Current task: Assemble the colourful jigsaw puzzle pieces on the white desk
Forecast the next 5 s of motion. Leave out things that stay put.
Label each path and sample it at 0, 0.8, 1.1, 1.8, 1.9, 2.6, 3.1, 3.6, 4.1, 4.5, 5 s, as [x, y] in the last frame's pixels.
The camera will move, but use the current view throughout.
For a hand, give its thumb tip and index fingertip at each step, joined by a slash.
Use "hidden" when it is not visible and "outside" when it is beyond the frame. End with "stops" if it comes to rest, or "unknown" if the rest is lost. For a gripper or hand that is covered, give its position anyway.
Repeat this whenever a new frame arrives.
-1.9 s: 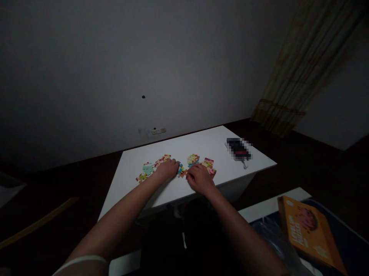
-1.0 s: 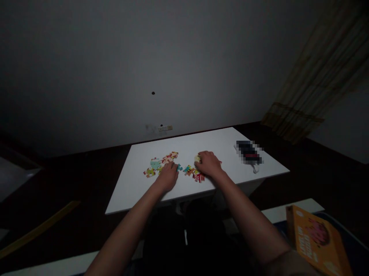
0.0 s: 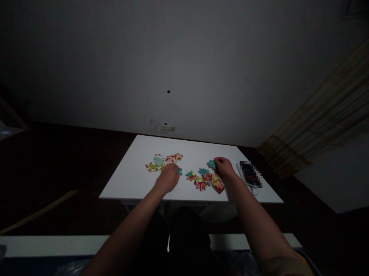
right hand: [214, 158]/[213, 161] [202, 174]/[205, 170] [200, 173]/[201, 168] [198, 163]/[199, 162] [202, 164]/[201, 163] [212, 179]/[212, 171] [216, 184]/[212, 173] [205, 173]/[205, 171] [213, 164]/[212, 163] [209, 179]/[200, 172] [207, 171]/[201, 168]

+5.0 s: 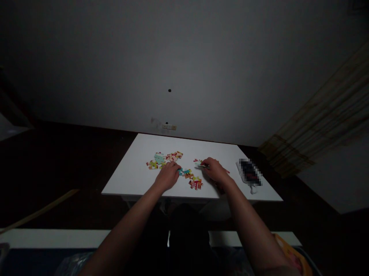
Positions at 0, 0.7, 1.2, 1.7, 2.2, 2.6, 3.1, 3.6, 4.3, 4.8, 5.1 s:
teal jigsaw piece: [180, 172] [179, 170] [172, 172] [156, 182] [156, 184] [157, 190] [164, 188] [170, 187] [193, 181] stops
lime green jigsaw piece: hidden hidden hidden [166, 175] [166, 175] [166, 175] [166, 175] [166, 175] [176, 172] [183, 170] [189, 179]
red and white patterned jigsaw piece: [196, 184] [196, 184] [196, 184] [196, 184] [196, 184] [196, 184] [196, 184] [196, 184] [201, 174] [205, 176] [205, 176]
left hand: [177, 172]/[181, 169] [175, 172]/[180, 161] [161, 170]/[167, 165] [157, 183]/[163, 180] [157, 186]/[163, 182] [161, 187]/[166, 186] [176, 190]/[180, 189] [167, 183]/[163, 163] [189, 179]/[183, 164] [182, 168]/[178, 155] [178, 162]/[172, 152]
right hand: [206, 169]/[201, 166] [187, 178]/[184, 174] [185, 179]/[181, 174] [173, 196]/[170, 188] [183, 174]/[182, 172] [194, 189]/[193, 183] [218, 187]/[219, 177] [207, 180]/[215, 167] [193, 170]/[199, 160] [199, 167]/[196, 162] [206, 163]/[204, 159]

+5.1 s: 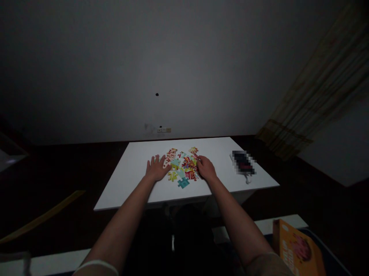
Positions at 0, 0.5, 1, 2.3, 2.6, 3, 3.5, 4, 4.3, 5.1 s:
teal jigsaw piece: [183, 182] [183, 182] [183, 182] [190, 179] [190, 179] [190, 179] [191, 179] [193, 181] stops
left hand: [171, 165]/[164, 155] [189, 163]/[183, 155] [193, 162]/[186, 154] [177, 179]/[174, 163] [177, 180]/[175, 164] [178, 180]/[179, 172] [177, 178]/[178, 174] [175, 162]/[178, 158] [172, 161]/[177, 160] [172, 161]/[175, 154]
right hand: [198, 160]/[196, 157] [201, 158]/[200, 156] [191, 178]/[187, 176] [193, 182]/[193, 178] [193, 182]/[192, 179] [193, 183]/[192, 181] [193, 181]/[191, 178] [185, 151]/[188, 151] [188, 153]/[189, 154] [186, 152]/[182, 153]

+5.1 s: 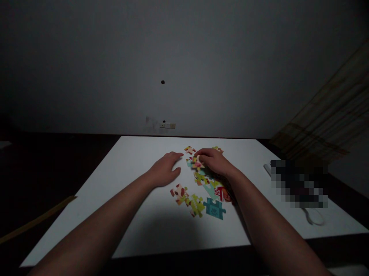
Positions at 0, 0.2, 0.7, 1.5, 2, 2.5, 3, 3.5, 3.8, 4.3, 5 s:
mint green edge jigsaw piece: [191, 163] [191, 163] [191, 163] [185, 162] [180, 167] [183, 165] [194, 158] stops
pink and cream jigsaw piece: hidden hidden hidden hidden hidden hidden [173, 163] [176, 167] stops
left hand: [178, 169]/[184, 157] [180, 173]/[186, 162] [177, 168]/[183, 162] [184, 161]/[183, 155] [183, 160]/[183, 158] [184, 160]/[184, 158] [174, 166]/[176, 163] [175, 170]/[181, 166] [181, 172]/[184, 169] stops
right hand: [200, 156]/[194, 157] [198, 159]/[190, 153] [201, 160]/[198, 155] [188, 162]/[189, 157] [194, 159]/[192, 162] [187, 167]/[184, 161] [197, 157]/[194, 151] [195, 156]/[197, 151] [230, 137]/[227, 144] [214, 151]/[216, 152] [218, 150]/[215, 147]

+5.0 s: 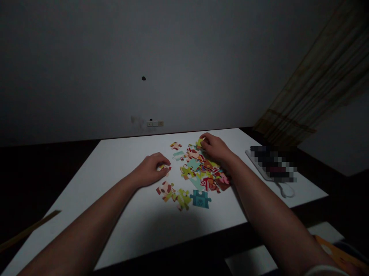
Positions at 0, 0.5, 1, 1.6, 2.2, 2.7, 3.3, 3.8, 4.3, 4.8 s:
pink and cream jigsaw piece: [164, 167] [166, 168] [164, 168] [165, 168] [166, 162] [166, 162] [157, 152] [159, 154] stops
yellow-green and pink jigsaw piece: [201, 143] [202, 145] [201, 146] [201, 147] [200, 147] [200, 146] [166, 161] [170, 162] stops
left hand: [169, 168]/[170, 166] [166, 172]/[172, 164] [165, 173]/[169, 167] [166, 173]/[172, 164] [169, 170]/[172, 157] [167, 164]/[172, 157] [163, 152]/[160, 146] [167, 157]/[164, 149] stops
right hand: [203, 143]/[200, 141] [205, 144]/[204, 147] [206, 144]/[203, 144] [204, 141]/[202, 145] [203, 145]/[201, 146] [204, 146]/[199, 143] [171, 163]/[164, 152] [173, 164]/[168, 157] stops

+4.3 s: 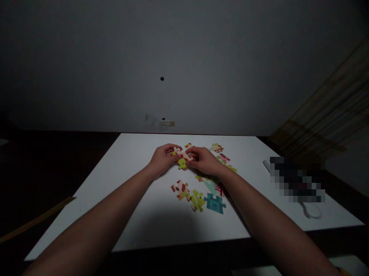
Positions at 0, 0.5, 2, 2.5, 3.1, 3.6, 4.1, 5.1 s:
peach jigsaw piece with red spots: [180, 189] [180, 189] [180, 189] [180, 189] [180, 189] [180, 189] [179, 189] [189, 161]
pink and cream jigsaw piece: [176, 152] [176, 151] [178, 155] [178, 155] [176, 158] [176, 163] stops
yellow-green and pink jigsaw piece: [183, 163] [183, 162] [181, 167] [181, 166] [181, 169] [182, 170] [181, 169] [180, 168]
left hand: [185, 156]/[181, 149] [185, 157]/[180, 150] [184, 163]/[182, 150] [183, 160]/[182, 149] [179, 161]/[182, 152] [183, 166]/[181, 162] [176, 161]/[178, 159] [177, 163]/[180, 156]
right hand: [187, 164]/[184, 158] [186, 164]/[182, 158] [185, 162]/[182, 156] [186, 160]/[184, 156] [185, 162]/[182, 159] [183, 186]/[179, 175] [180, 199]/[172, 185] [190, 158]/[189, 157]

